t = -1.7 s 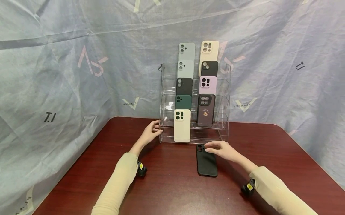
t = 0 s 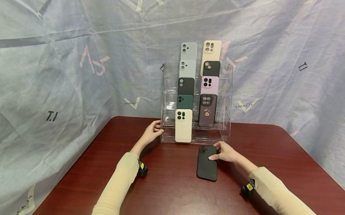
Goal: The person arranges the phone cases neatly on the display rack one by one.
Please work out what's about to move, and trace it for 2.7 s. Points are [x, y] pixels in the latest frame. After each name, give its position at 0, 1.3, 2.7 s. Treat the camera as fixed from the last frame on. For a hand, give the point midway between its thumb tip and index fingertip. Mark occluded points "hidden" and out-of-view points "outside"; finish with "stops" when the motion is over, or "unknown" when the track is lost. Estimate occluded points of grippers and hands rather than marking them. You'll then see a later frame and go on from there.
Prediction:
black phone case: [208, 163] [212, 141] [207, 127]
right hand: [214, 152] [222, 126] [217, 115]

